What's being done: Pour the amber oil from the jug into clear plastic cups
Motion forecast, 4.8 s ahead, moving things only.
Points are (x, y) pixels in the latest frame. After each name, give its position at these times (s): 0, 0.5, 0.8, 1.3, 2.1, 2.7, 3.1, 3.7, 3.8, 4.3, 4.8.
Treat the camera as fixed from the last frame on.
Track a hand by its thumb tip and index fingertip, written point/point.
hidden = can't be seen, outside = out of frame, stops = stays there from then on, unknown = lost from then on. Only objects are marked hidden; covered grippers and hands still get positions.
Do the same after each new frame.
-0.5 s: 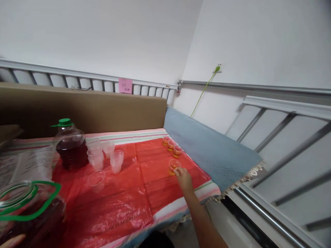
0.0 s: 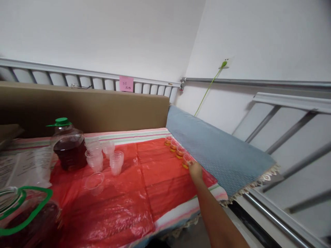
open oil jug with green handle: hidden (19, 235) (5, 247) outside outside outside outside outside outside outside outside
right hand: (187, 162)/(188, 163) (186, 161)/(186, 158) (107, 186)/(105, 178) (41, 219)/(47, 228) (47, 212)/(38, 229) (48, 209)/(32, 224) (60, 198)/(47, 212) (69, 192)/(56, 207) (70, 192)/(58, 206) (72, 191)/(61, 205) (74, 191)/(62, 205)

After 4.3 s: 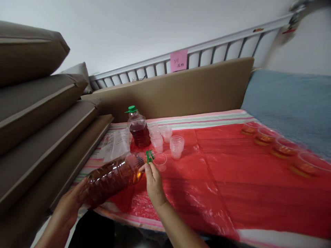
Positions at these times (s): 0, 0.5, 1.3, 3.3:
open oil jug with green handle: (115, 179) (116, 179) (115, 178) (134, 168)
left hand: (89, 180)/(92, 178) (88, 180)/(91, 179) (87, 181)/(89, 179) (120, 170)/(125, 168)

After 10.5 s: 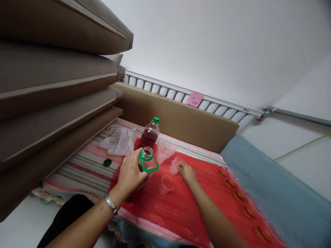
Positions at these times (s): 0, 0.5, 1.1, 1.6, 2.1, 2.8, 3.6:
stack of clear plastic cups: (176, 166) (178, 162) (185, 156) (189, 173) (182, 190) (183, 192) (182, 192)
clear plastic cup: hidden hidden hidden hidden (189, 183) (187, 177) (186, 176)
right hand: (179, 167)/(178, 169) (183, 164)/(181, 164) (188, 159)/(189, 160) (196, 179)/(193, 179) (188, 191)/(190, 194) (188, 175)/(186, 179) (186, 198)/(185, 202)

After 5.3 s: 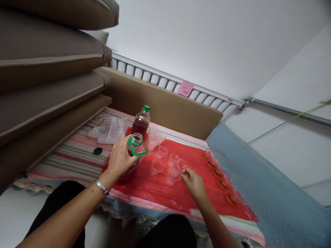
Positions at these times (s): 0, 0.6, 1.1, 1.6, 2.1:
open oil jug with green handle: (128, 161) (128, 160) (127, 159) (133, 163) (140, 163)
left hand: (139, 152)/(133, 136) (142, 152)/(135, 136) (132, 153)/(128, 135) (113, 161)/(115, 163) (120, 160)/(124, 160)

